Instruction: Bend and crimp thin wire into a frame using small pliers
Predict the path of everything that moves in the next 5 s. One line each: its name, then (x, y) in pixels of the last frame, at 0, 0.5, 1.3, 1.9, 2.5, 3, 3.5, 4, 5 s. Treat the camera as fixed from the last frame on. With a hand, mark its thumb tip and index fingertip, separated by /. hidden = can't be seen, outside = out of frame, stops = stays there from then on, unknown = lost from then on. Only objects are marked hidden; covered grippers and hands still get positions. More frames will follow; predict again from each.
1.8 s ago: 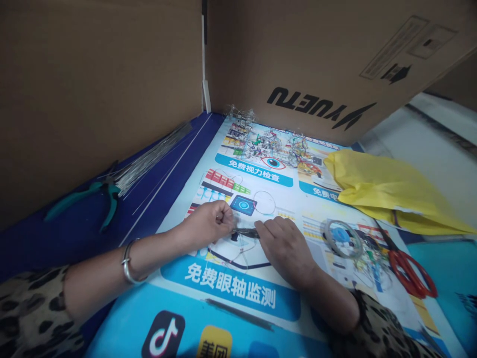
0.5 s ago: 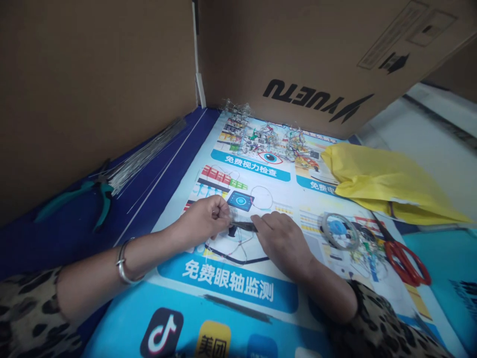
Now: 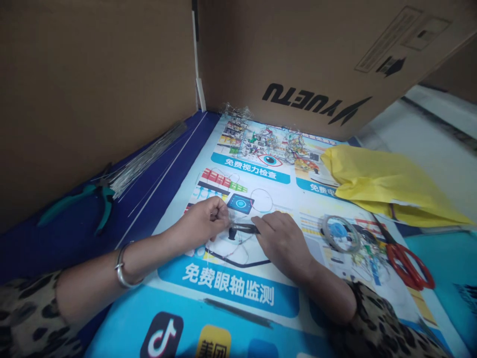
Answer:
small dark needle-nose pliers: (249, 229) (261, 221) (257, 223) stops
left hand: (231, 222)/(225, 218) (232, 216)/(224, 216) (234, 220)/(226, 219) (233, 221)/(227, 220) (232, 221)/(226, 221) (227, 221)/(228, 222) (224, 220)/(225, 226) (228, 221)/(225, 225) (223, 217)/(222, 209)
right hand: (258, 230)/(253, 223) (266, 225)/(260, 218) (263, 224)/(255, 220) (260, 225)/(255, 221) (261, 224)/(256, 221) (264, 222)/(258, 219) stops

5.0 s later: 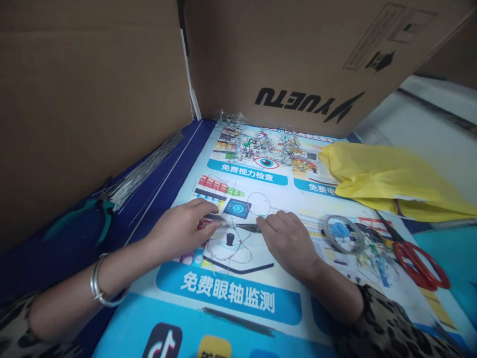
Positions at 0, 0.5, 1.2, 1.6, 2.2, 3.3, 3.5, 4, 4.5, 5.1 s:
left hand: (218, 223)/(218, 215) (233, 213)/(234, 217) (229, 221)/(228, 226) (227, 224)/(232, 224) (234, 219)/(236, 226) (241, 219)/(236, 218) (241, 221)/(236, 217) (236, 219)/(236, 218) (232, 218)/(238, 215) (234, 214)/(234, 217)

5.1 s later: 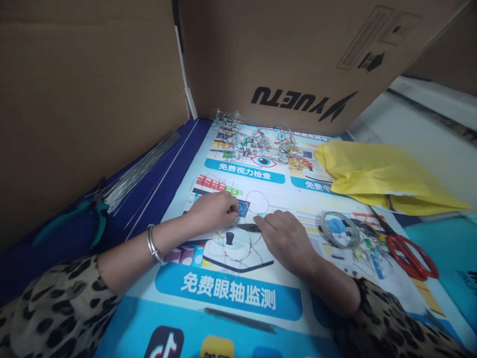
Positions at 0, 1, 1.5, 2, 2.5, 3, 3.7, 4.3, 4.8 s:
left hand: (233, 213)/(233, 216) (237, 214)/(237, 215) (239, 218)/(232, 220) (240, 219)/(234, 220) (245, 220)/(237, 219) (245, 219)/(237, 218) (243, 220)/(235, 218) stops

